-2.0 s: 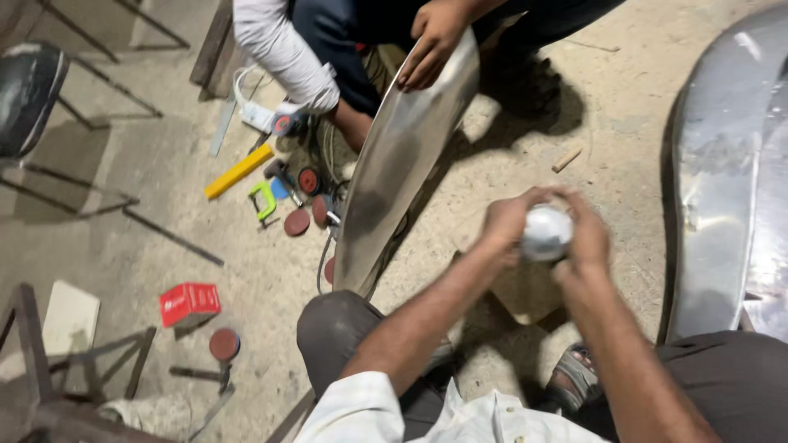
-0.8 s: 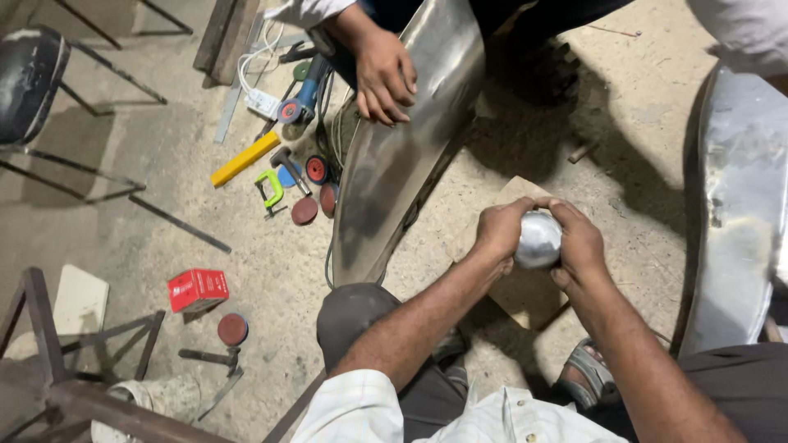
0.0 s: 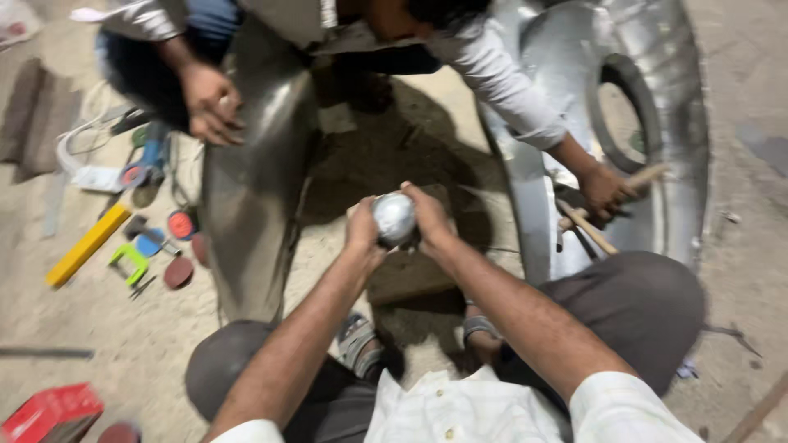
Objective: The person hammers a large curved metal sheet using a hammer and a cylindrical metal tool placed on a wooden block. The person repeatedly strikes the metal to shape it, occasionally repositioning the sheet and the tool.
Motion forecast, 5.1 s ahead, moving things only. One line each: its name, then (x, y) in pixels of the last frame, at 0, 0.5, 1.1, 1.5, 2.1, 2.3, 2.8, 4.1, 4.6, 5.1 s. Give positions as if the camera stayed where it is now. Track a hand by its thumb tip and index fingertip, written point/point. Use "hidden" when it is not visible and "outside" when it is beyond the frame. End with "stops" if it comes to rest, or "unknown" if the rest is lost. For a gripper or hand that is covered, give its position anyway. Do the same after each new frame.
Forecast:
ball-headed steel stake: (394, 218) (383, 212) (384, 167) (380, 164) (369, 157) (367, 157) (366, 160) (360, 157) (365, 157) (371, 151)
left hand: (372, 190)/(388, 190) (368, 179)/(385, 184) (357, 136)/(374, 143) (352, 140)/(370, 143) (337, 134)/(357, 141) (336, 135)/(356, 141) (336, 141)/(354, 144) (333, 138)/(352, 142) (335, 136)/(351, 137) (341, 135)/(361, 141)
right hand: (395, 158)/(380, 178) (403, 166)/(391, 171) (393, 133)/(379, 138) (389, 135)/(374, 139) (379, 132)/(368, 137) (378, 134)/(369, 137) (377, 135)/(365, 142) (370, 132)/(361, 138) (380, 131)/(367, 136) (380, 127)/(369, 133)

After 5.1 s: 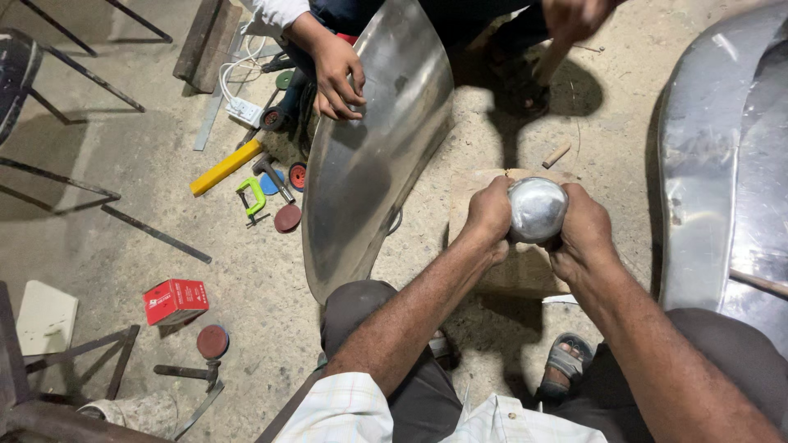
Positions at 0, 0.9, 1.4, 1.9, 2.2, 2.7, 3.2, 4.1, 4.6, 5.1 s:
ball-headed steel stake: (537, 209) (505, 209) (517, 208) (486, 210) (501, 208) (510, 188) (521, 189) outside outside hidden
wooden block with a hole: (513, 246) (513, 246) (513, 246) (513, 246) (479, 234) (491, 215) stops
small dark metal insert: hidden hidden hidden hidden hidden hidden hidden (496, 219) (500, 203) (230, 177)
left hand: (507, 182)/(526, 191) (475, 180)/(495, 183) (486, 182)/(507, 190) (457, 186)/(476, 192) (462, 197)/(486, 196) (478, 174)/(487, 184) (528, 127)/(530, 153) (507, 231)/(505, 206) (509, 205)/(509, 195) (222, 163)/(236, 154)
right hand: (560, 188)/(541, 187) (540, 187)/(522, 190) (541, 189)/(522, 189) (512, 178)/(494, 184) (500, 164)/(487, 178) (520, 133)/(508, 147) (553, 141)/(527, 153) unknown

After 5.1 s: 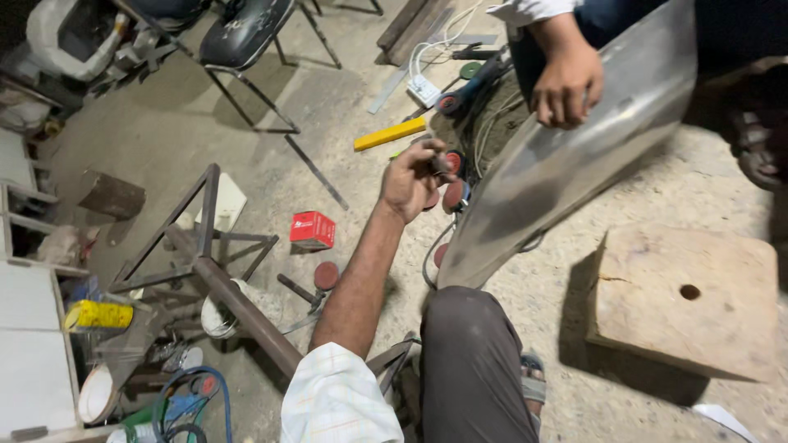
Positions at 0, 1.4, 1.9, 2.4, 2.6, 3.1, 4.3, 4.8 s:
T-shaped stake with cylindrical head: hidden (419, 158) (400, 175) (664, 337) (768, 349) (727, 282) (687, 255) (696, 260)
left hand: (438, 148)/(453, 144) (416, 148)/(406, 161) (391, 159)/(364, 172) (554, 249)/(544, 294) (590, 339)/(569, 353) (587, 405)/(563, 389) (586, 380)/(566, 365) (675, 303)/(666, 248)

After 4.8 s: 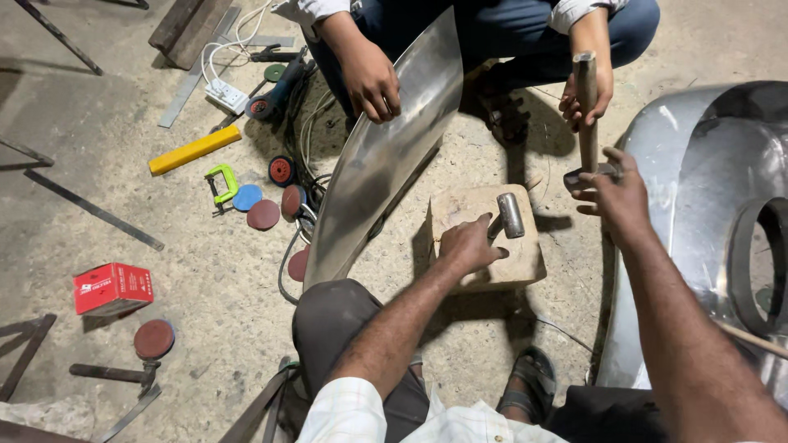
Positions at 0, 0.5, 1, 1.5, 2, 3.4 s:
T-shaped stake with cylindrical head: (507, 218) (508, 221) (507, 217) (505, 217) (500, 219) (499, 233)
wooden block with a hole: (486, 239) (486, 239) (486, 239) (486, 239) (486, 239) (475, 252)
heavy hammer with long wooden handle: (587, 129) (600, 107) (620, 241) (690, 219) (678, 196) (637, 299)
left hand: (507, 255)/(488, 214) (487, 233)/(489, 229) (488, 230)/(493, 222) (486, 231)/(494, 218) (484, 237)/(493, 220) (464, 264)/(446, 252)
right hand: (596, 167)/(599, 143) (633, 166)/(596, 155) (637, 236)/(624, 207) (691, 215)/(666, 198) (649, 232)/(636, 236) (506, 202)/(514, 182)

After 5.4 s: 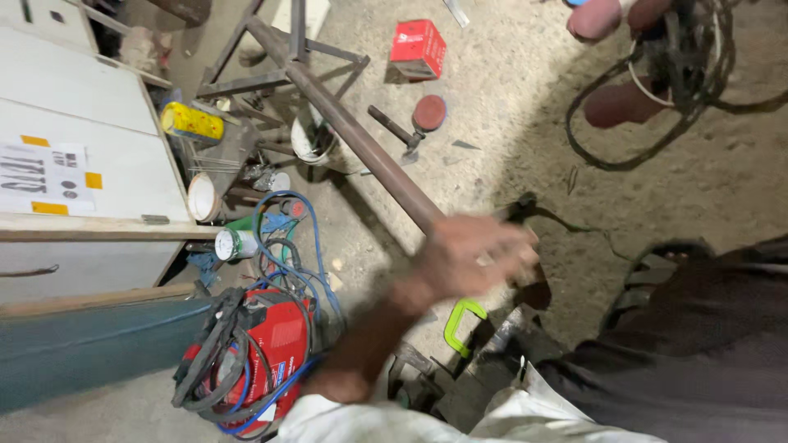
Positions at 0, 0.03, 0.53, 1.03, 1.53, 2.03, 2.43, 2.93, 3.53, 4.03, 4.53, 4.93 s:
small dark-handled metalworking hammer: (398, 132) (398, 132) (398, 132) (398, 132) (406, 136) outside outside hidden outside outside outside outside
left hand: (515, 252)/(512, 231) (542, 277)/(537, 257) (559, 264)/(514, 246) (482, 92)/(460, 107) (436, 124)/(423, 128) outside unknown

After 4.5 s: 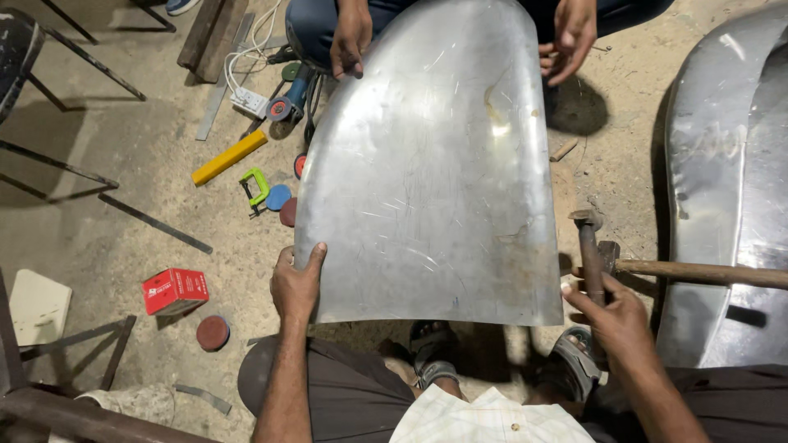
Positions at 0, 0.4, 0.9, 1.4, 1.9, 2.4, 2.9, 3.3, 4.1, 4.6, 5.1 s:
small dark-handled metalworking hammer: (591, 258) (687, 258) (616, 214) (605, 230) (605, 233) (571, 248) (578, 239) (601, 224) (672, 262) (611, 207) (645, 244)
large curved metal sheet: (431, 178) (430, 195) (404, 194) (392, 197) (438, 196) stops
left hand: (325, 245)/(302, 248) (328, 263)/(306, 262) (311, 251)/(285, 242) (252, 236)/(245, 231) (336, 249)/(302, 237) (332, 234)/(307, 249) (335, 233)/(306, 246) (337, 235)/(310, 250) (325, 237)/(305, 254) (321, 240)/(304, 256) (317, 236)/(299, 255)
right hand: (572, 299)/(594, 275) (661, 296)/(640, 299) (626, 276)/(612, 285) (606, 272)/(592, 287) (614, 282)/(605, 292) (595, 290)/(596, 312) (608, 284)/(605, 306) (625, 274)/(618, 293) (622, 264)/(631, 275) (630, 258)/(641, 282) (613, 260)/(632, 275)

